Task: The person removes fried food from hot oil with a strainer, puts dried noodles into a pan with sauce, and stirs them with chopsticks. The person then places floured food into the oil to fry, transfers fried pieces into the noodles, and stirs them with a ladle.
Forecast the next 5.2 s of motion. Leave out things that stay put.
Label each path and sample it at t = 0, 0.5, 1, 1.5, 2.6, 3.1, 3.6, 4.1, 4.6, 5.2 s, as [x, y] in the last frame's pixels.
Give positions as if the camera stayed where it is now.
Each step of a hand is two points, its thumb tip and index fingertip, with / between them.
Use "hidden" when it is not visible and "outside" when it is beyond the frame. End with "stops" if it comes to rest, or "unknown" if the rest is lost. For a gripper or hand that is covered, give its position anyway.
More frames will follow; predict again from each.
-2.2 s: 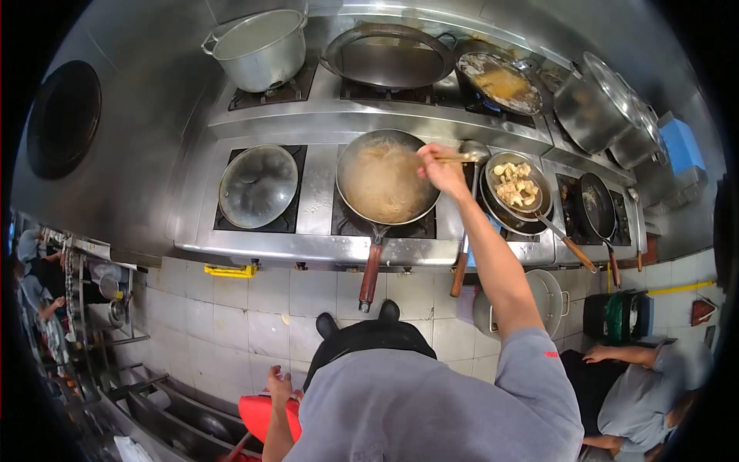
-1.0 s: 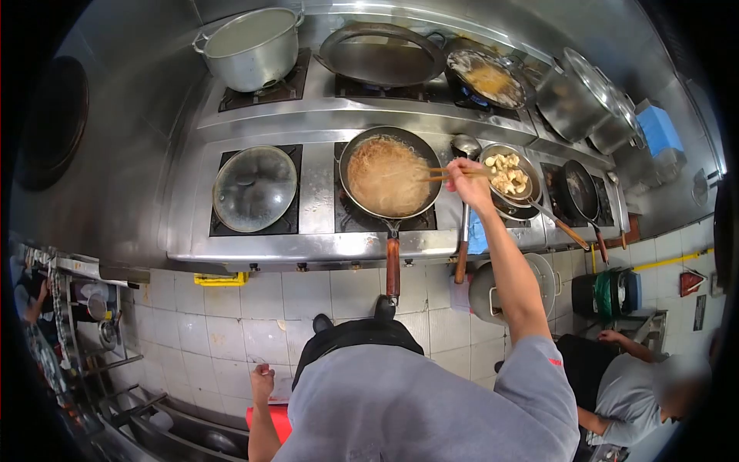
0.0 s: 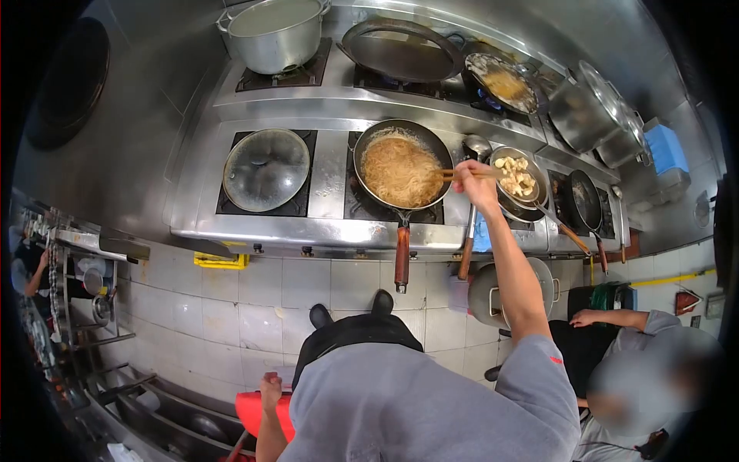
wooden chopsticks: [462, 174] [448, 168] [447, 162] [473, 184] [465, 191] [459, 182] [464, 192] [472, 200] [472, 210] [493, 377]
left hand: [277, 375]/[275, 371] [262, 368]/[261, 365] [273, 381]/[275, 379] [266, 364]/[268, 361] [271, 373]/[273, 370] [268, 360]/[269, 357] [335, 312]/[334, 307] [409, 270]/[411, 272] [274, 199]/[266, 190] [268, 161]/[268, 148]
right hand: [461, 163]/[456, 170] [443, 154]/[437, 158] [447, 148]/[440, 152] [472, 171]/[466, 175] [449, 179]/[444, 185] [450, 167]/[444, 173] [455, 183]/[450, 189] [459, 185]/[453, 190] [475, 195]/[470, 197] [516, 378]/[503, 375]

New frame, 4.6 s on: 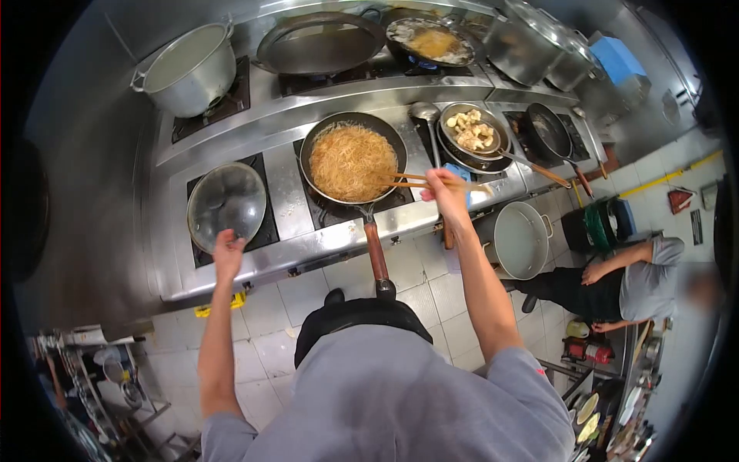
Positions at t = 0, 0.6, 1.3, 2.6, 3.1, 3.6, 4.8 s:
wooden chopsticks: [435, 182] [510, 333] [450, 397] outside outside outside hidden
glass lid with black knob: [226, 208] [227, 208] [353, 149] hidden hidden hidden hidden
left hand: [242, 236]/[233, 229] [224, 202]/[219, 189] [353, 135]/[353, 123] [477, 333]/[485, 331] [474, 318]/[475, 313] [466, 343]/[464, 344] [456, 417]/[456, 413]
right hand: [434, 168]/[430, 170] [533, 327]/[520, 329] [455, 377]/[448, 383] outside outside outside outside

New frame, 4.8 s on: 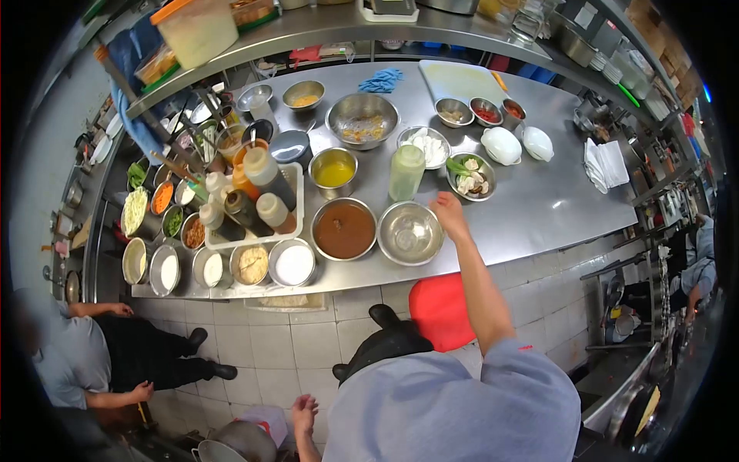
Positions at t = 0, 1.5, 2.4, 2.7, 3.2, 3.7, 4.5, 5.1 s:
steel bowl of flour: [424, 148] [393, 259] outside outside hidden outside outside outside
left hand: [312, 395]/[310, 393] [348, 340]/[350, 332] outside outside unknown
right hand: [429, 198]/[438, 191] [423, 269]/[410, 261] outside outside unknown

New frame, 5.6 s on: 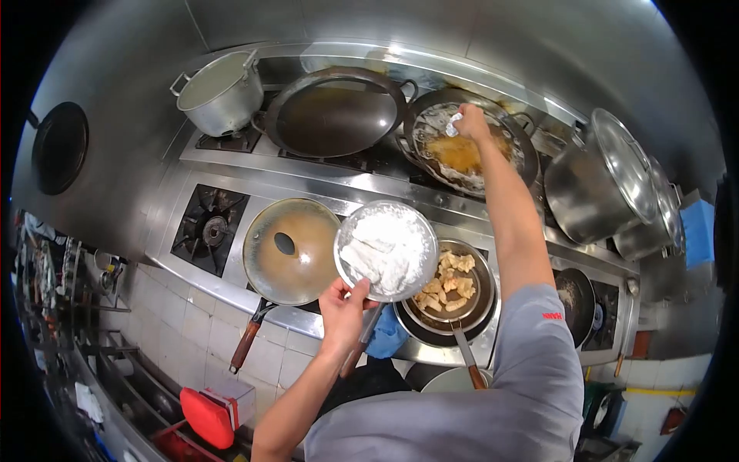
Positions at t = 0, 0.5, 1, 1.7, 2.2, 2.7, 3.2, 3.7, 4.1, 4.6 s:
steel bowl of flour: [386, 251] [372, 258] [378, 275] [383, 245] [376, 272] [305, 388] [277, 405] stops
floured food piece: hidden hidden [359, 279] [490, 157] hidden hidden hidden hidden hidden hidden
left hand: [364, 277]/[368, 279] [353, 284]/[353, 295] [360, 297]/[362, 301] [365, 269]/[366, 275] [356, 298]/[357, 303] [276, 403]/[280, 399] [255, 419]/[259, 416] stops
right hand: [454, 118]/[458, 112] [418, 124]/[422, 118] [363, 285]/[365, 259] [495, 157]/[500, 148] [513, 164]/[521, 152] [479, 418]/[475, 417] [412, 360]/[419, 358] [402, 370]/[411, 366] [400, 372]/[411, 365] [395, 375]/[405, 364]

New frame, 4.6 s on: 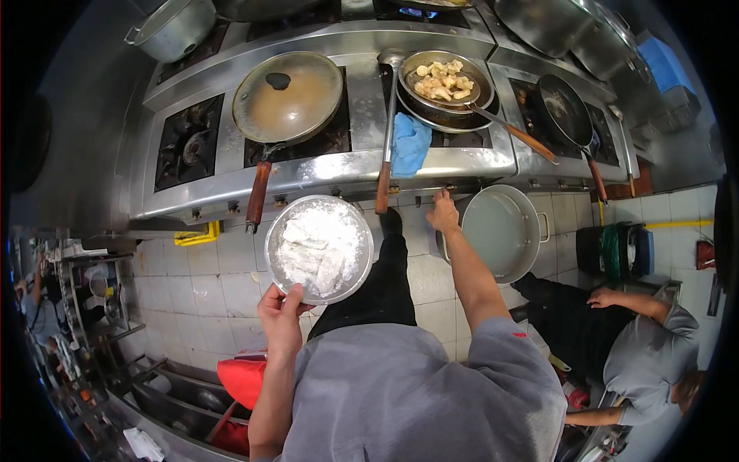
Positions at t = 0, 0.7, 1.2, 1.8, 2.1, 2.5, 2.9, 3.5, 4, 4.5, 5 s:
right hand: [431, 211]/[436, 195] [436, 200]/[444, 191] [437, 203]/[448, 197] [436, 201]/[445, 197] [435, 197]/[444, 197] [435, 195]/[444, 196] [440, 190]/[441, 190] [447, 183]/[456, 185] stops

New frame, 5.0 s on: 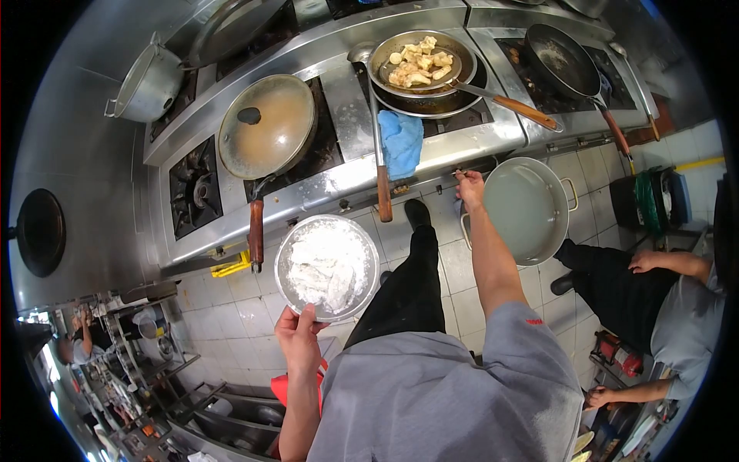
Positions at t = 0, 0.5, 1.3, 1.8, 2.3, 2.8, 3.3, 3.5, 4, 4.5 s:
steel bowl of flour: [327, 268] [328, 264] [327, 59] [324, 5] [332, 8] [342, 6] [333, 2] [326, 1] [317, 10] outside
floured food piece: hidden hidden [342, 75] outside outside hidden hidden hidden hidden hidden
floured food piece: hidden hidden hidden hidden hidden [325, 6] outside outside hidden hidden
left hand: [308, 303]/[311, 300] [309, 300]/[312, 296] [314, 88]/[317, 91] [314, 25]/[316, 27] [323, 26]/[327, 31] [337, 25]/[340, 30] [328, 21]/[331, 24] [320, 21]/[323, 27] [316, 29]/[319, 33] [327, 16]/[330, 19]
right hand: [456, 168]/[463, 170] [455, 169]/[464, 170] [360, 70]/[335, 57] outside outside [326, 4]/outside outside outside outside outside

